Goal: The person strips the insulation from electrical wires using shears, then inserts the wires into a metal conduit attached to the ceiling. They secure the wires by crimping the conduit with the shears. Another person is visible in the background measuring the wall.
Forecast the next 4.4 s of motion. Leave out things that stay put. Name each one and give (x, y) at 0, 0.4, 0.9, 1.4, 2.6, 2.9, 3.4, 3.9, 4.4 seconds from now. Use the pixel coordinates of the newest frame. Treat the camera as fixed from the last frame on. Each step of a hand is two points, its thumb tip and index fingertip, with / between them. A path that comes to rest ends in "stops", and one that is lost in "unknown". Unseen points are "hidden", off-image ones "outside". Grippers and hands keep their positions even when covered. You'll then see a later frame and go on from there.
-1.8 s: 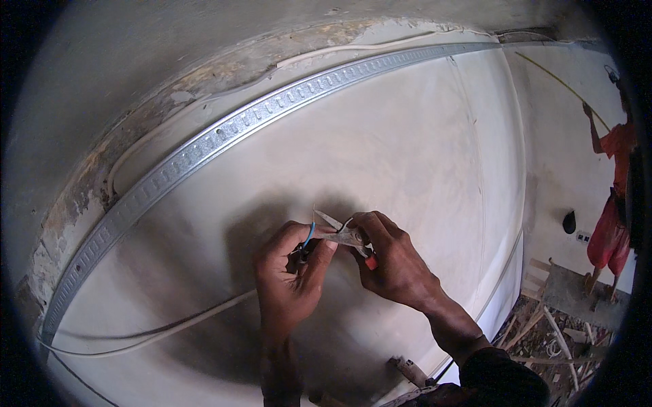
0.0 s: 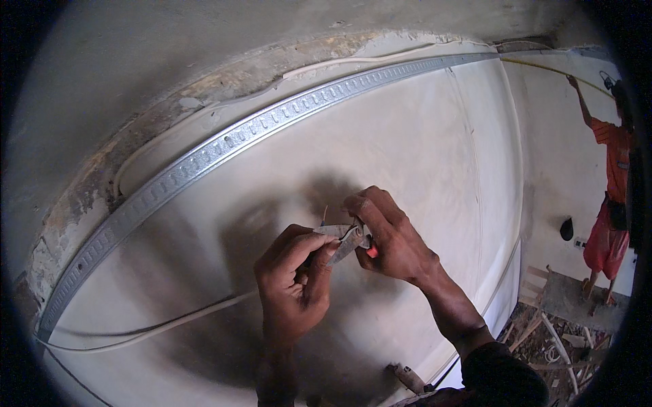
red-handled shears: (354, 237) (355, 237) (359, 247) (377, 217) (346, 66) (351, 93) (386, 230) (388, 305) (379, 328)
white cable with stripped end: (178, 323) (178, 323) (189, 318) (187, 321) (133, 253) (186, 212) (196, 310) (234, 370) (241, 378)
white cable with exposed inner wires: (214, 107) (214, 107) (214, 107) (214, 107) (151, 146) (149, 144) (241, 99) (267, 88) (282, 82)
left hand: (330, 244)/(330, 234) (335, 246)/(335, 236) (360, 248)/(340, 252) (353, 249)/(345, 253) (242, 99)/(237, 95) (242, 92)/(236, 92) (220, 103)/(229, 100) (233, 107)/(228, 110) (247, 115)/(242, 108)
right hand: (364, 240)/(348, 207) (363, 239)/(346, 208) (352, 266)/(345, 241) (360, 254)/(352, 241) (296, 88)/(311, 73) (308, 121)/(321, 107) (360, 255)/(362, 243) (370, 340)/(371, 326) (368, 356)/(364, 347)

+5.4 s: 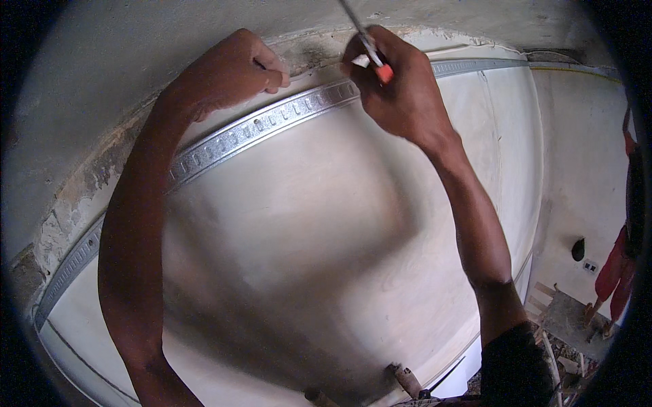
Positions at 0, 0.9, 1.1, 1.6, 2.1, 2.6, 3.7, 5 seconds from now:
red-handled shears: (370, 49) (285, 54) (284, 60) (292, 64) (289, 67) (288, 55) (264, 75) (278, 68)
white cable with exposed inner wires: (301, 75) (258, 77) (263, 82) (215, 98) (204, 102) (208, 102) (202, 111) (191, 115)
left hand: (279, 85)/(279, 79) (286, 76)/(258, 73) (287, 81)/(257, 78) (316, 94)/(335, 107) (297, 78)/(313, 76) (290, 75)/(309, 75) (278, 90)/(287, 84) (272, 83)/(287, 83)
right hand: (350, 67)/(357, 61) (312, 66)/(295, 58) (306, 74)/(294, 71) (312, 71)/(302, 67) (312, 74)/(281, 58) (298, 71)/(283, 65) (283, 81)/(267, 82) (296, 82)/(275, 67)

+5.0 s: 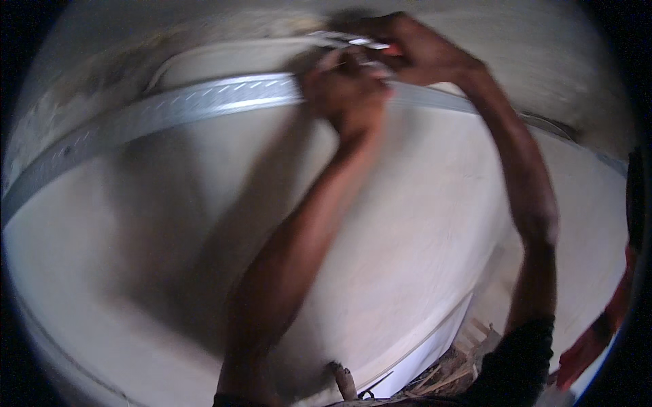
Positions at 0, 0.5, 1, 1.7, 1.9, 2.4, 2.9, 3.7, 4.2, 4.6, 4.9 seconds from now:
red-handled shears: (362, 42) hidden hidden (402, 26) (403, 26) (412, 32) (410, 19) (404, 23) (406, 22) (412, 19) (413, 25)
white cable with exposed inner wires: (255, 42) hidden hidden (311, 18) (312, 15) (321, 11) (327, 9) (323, 12) (317, 15) (321, 13) (328, 17)
left hand: (358, 51)/(369, 59) (334, 79)/(339, 85) (370, 65)/(372, 72) (399, 35)/(402, 36) (409, 38)/(409, 35) (414, 33)/(421, 37) (411, 28)/(426, 37) (407, 32)/(411, 30) (409, 25)/(404, 21) (417, 31)/(419, 34) (417, 38)/(421, 41)

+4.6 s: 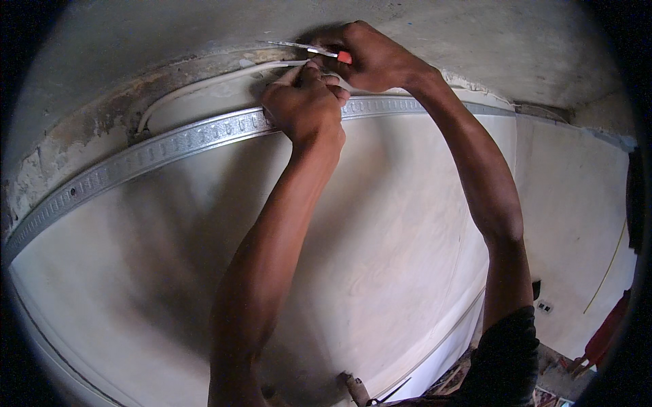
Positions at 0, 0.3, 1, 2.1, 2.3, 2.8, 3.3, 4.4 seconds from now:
red-handled shears: (318, 51) (319, 57) (318, 64) (338, 53) (337, 48) (369, 49) (356, 61) (333, 42)
white cable with exposed inner wires: (234, 73) (240, 75) (238, 76) (245, 82) (291, 68) (333, 77) (330, 68) (316, 72)
left hand: (321, 63)/(325, 65) (324, 69)/(328, 71) (324, 71)/(327, 76) (316, 83)/(314, 84) (284, 70)/(280, 66) (330, 79)/(315, 75) (316, 67)/(302, 62) (322, 67)/(316, 62)
right hand: (329, 72)/(318, 60) (328, 76)/(313, 58) (329, 71)/(311, 48) (336, 75)/(327, 57) (337, 68)/(328, 58) (373, 66)/(361, 53) (369, 85)/(357, 63) (343, 69)/(330, 43)

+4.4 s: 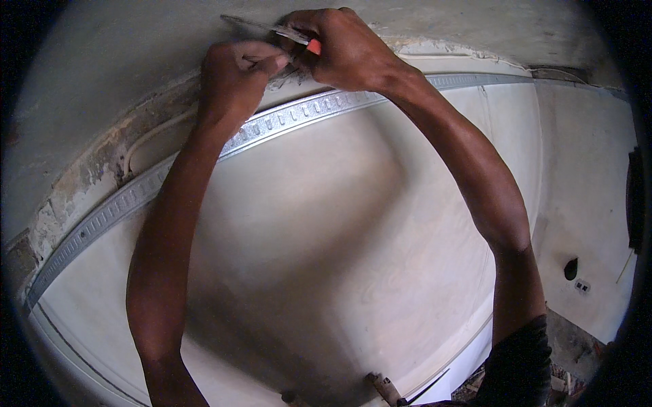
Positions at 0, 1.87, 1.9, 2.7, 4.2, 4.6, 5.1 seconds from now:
red-handled shears: (288, 34) (296, 38) (296, 41) (307, 37) (290, 37) stops
white cable with exposed inner wires: (280, 69) (280, 67) (280, 71) (293, 68) (251, 75) (277, 65) (270, 69)
left hand: (285, 62)/(280, 58) (278, 52)/(274, 52) (277, 53)/(272, 53) (285, 72)/(284, 65) (231, 73)/(230, 63) (255, 95)/(258, 77) (255, 91)/(257, 84)
right hand: (308, 59)/(286, 35) (306, 69)/(285, 43) (305, 69)/(285, 44) (302, 57)/(297, 45) (292, 57)/(289, 49) stops

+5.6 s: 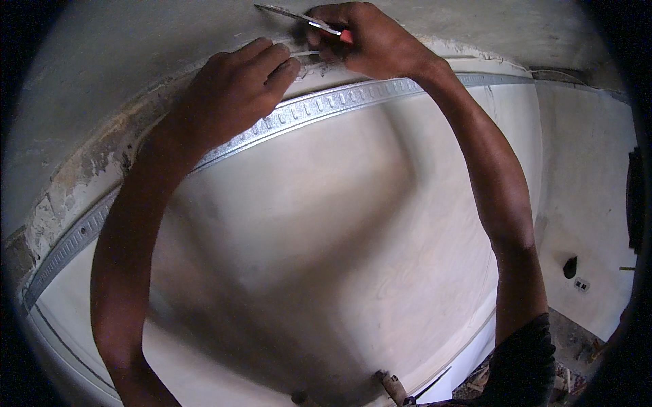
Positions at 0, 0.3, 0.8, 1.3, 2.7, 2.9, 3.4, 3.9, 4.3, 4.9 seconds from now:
red-handled shears: (319, 24) (319, 25) (326, 25) (329, 24) (365, 36) (391, 58) (378, 108) (360, 118) stops
white cable with exposed inner wires: (303, 54) (284, 58) (303, 55) (290, 57) (323, 62) (327, 61) (318, 66) (198, 106) (202, 104) (362, 61)
left hand: (268, 81)/(286, 64) (245, 87)/(255, 73) (265, 82)/(271, 67) (263, 67)/(264, 68) (312, 60)/(307, 58) (313, 61)/(306, 61) (306, 61)/(300, 59) (309, 60)/(308, 59) (315, 61)/(314, 59) (347, 70)/(315, 83)
right hand: (324, 45)/(317, 38) (328, 47)/(314, 38) (321, 44)/(314, 34) (322, 44)/(310, 29) (363, 55)/(355, 35) (400, 70)/(403, 58) (357, 130)/(374, 149) (335, 115)/(348, 138) (334, 114)/(341, 130) (340, 103)/(348, 137)

